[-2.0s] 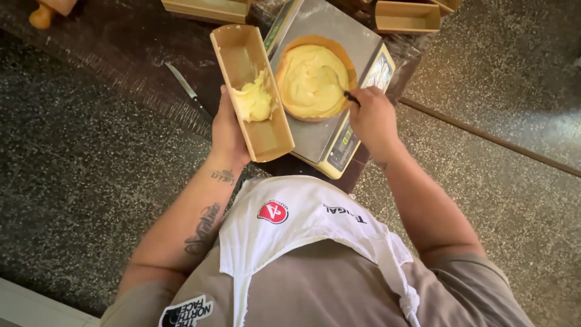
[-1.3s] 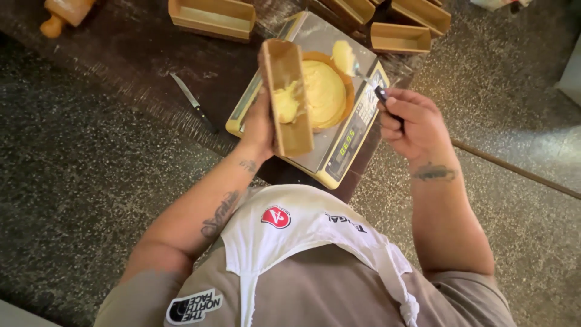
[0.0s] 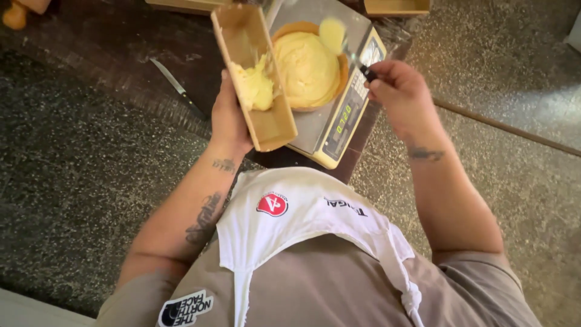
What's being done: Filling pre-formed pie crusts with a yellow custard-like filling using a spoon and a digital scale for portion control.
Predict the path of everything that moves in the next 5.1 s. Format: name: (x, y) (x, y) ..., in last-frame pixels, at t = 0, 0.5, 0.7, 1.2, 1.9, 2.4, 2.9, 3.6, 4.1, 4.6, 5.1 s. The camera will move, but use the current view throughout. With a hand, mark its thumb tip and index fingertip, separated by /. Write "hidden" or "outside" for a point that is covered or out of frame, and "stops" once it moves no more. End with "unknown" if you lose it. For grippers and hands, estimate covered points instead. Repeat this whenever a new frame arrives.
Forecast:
rectangular paper loaf mold with batter: (254, 78) (228, 99) (222, 93) (256, 93) (283, 68) (261, 72) (219, 96) (139, 92) (125, 65) (131, 69) (131, 69)
black-handled spoon: (354, 59) (336, 59) (320, 57) (340, 65) (307, 102) (378, 60) (379, 60) (373, 55) (360, 66) (363, 79) (372, 70)
left hand: (226, 71)/(253, 63) (199, 97)/(223, 91) (191, 92)/(217, 85) (229, 83)/(250, 80) (270, 65)/(270, 58) (244, 68)/(264, 67) (206, 95)/(230, 92) (115, 88)/(138, 81) (122, 78)/(138, 88) (133, 131)/(142, 136) (194, 204)/(190, 207)
right hand: (373, 87)/(369, 77) (348, 72)/(347, 65) (336, 72)/(332, 66) (363, 85)/(357, 77) (324, 123)/(322, 109) (405, 90)/(393, 81) (401, 89)/(393, 79) (388, 91)/(387, 79) (369, 91)/(372, 79) (373, 100)/(376, 88) (376, 98)/(380, 88)

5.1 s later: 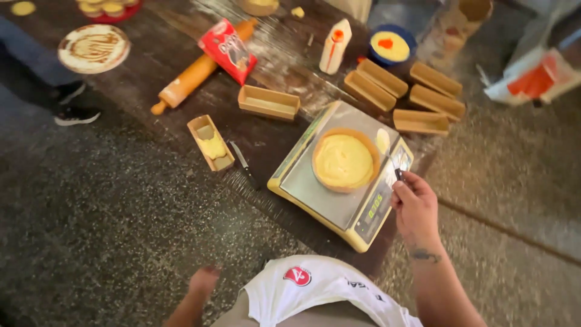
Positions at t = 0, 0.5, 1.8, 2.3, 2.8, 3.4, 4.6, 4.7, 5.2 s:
black-handled spoon: (393, 163) (399, 156) (360, 151) (351, 144) (351, 150) (357, 140) (350, 140) (351, 139) (380, 135)
left hand: (221, 271)/(216, 274) (235, 314)/(234, 315) (327, 241)/(320, 242) (328, 178)/(324, 186) (325, 179)/(324, 187) stops
right hand: (397, 185)/(401, 178) (416, 172)/(409, 167) (371, 148)/(362, 145) (365, 147)/(356, 142) (366, 149)/(355, 149) (372, 141)/(362, 138) (362, 141)/(354, 140) (364, 141)/(355, 138) (398, 134)/(387, 130)

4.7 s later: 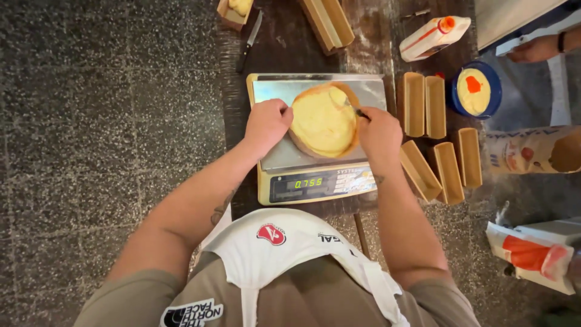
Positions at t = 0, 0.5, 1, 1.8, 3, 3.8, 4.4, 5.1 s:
black-handled spoon: (353, 107) (375, 123) (375, 137) (280, 76) (235, 8) outside outside (289, 148)
left hand: (294, 107)/(289, 115) (291, 110)/(286, 117) (153, 185)/(158, 194) (72, 235)/(73, 232) outside (239, 18)/(242, 25) (244, 19)/(249, 25) (118, 29)/(110, 36)
right hand: (361, 121)/(357, 111) (391, 138)/(386, 126) (387, 151)/(379, 143) (281, 100)/(277, 92) (232, 24)/(237, 14) (214, 7)/(226, 2) (228, 8)/(228, 9) (260, 159)/(265, 136)

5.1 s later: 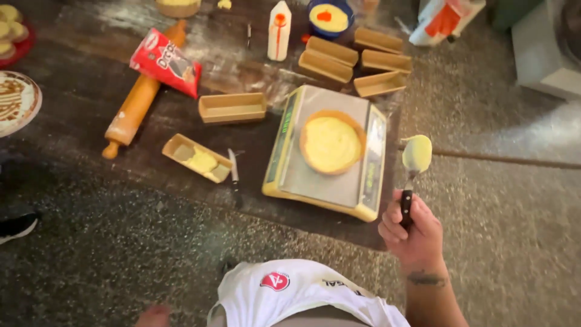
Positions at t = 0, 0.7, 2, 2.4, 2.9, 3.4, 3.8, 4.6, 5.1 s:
black-handled spoon: (410, 182) (493, 172) (364, 131) (362, 108) (343, 138) (336, 134) (323, 144) (337, 140) (325, 137)
left hand: (168, 300)/(169, 310) (254, 277)/(253, 275) (302, 142)/(296, 149) (310, 181)/(309, 186) (308, 158)/(301, 161) (306, 160)/(300, 162) (307, 160)/(301, 161) (302, 162)/(299, 162) (302, 164)/(300, 164)
right hand: (411, 206)/(393, 196) (492, 192)/(476, 185) (366, 147)/(371, 153) (373, 116)/(369, 121) (352, 146)/(349, 143) (342, 141)/(341, 138) (335, 149)/(331, 146) (349, 148)/(344, 145) (338, 140)/(333, 138)

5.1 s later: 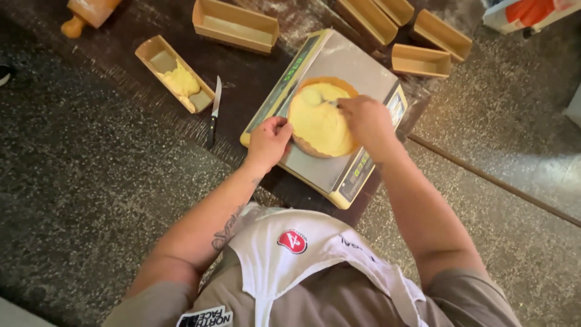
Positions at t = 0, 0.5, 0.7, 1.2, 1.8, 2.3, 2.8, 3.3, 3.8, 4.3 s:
black-handled spoon: (329, 102) (382, 128) (372, 139) (350, 123) (344, 110) (340, 103) (343, 122) (329, 103) (332, 137) (349, 140)
left hand: (289, 126)/(289, 124) (290, 123)/(287, 121) (294, 106)/(286, 105) (289, 109)/(286, 112) (289, 113)/(285, 117) stops
right hand: (342, 112)/(338, 106) (393, 147)/(391, 137) (372, 162)/(378, 151) (354, 141)/(360, 143) (352, 124)/(349, 112) (349, 118)/(343, 107) (353, 140)/(349, 127) (343, 116)/(334, 105) (346, 148)/(337, 136) (362, 154)/(353, 140)

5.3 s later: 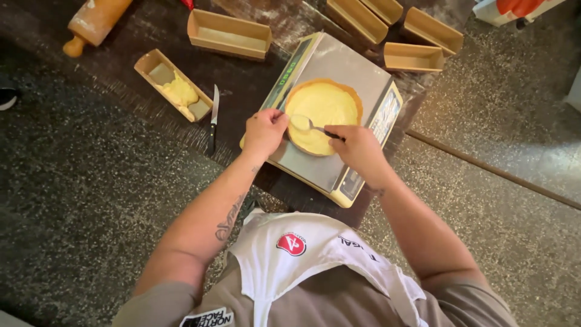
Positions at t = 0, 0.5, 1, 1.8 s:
black-handled spoon: (319, 128) (321, 131) (354, 125) (347, 109)
left hand: (288, 117)/(286, 118) (290, 119)/(290, 120) (299, 89)/(291, 92) (294, 146)/(289, 153)
right hand: (331, 142)/(325, 129) (337, 137)/(330, 128) (353, 143)/(363, 151) (360, 120)/(361, 111)

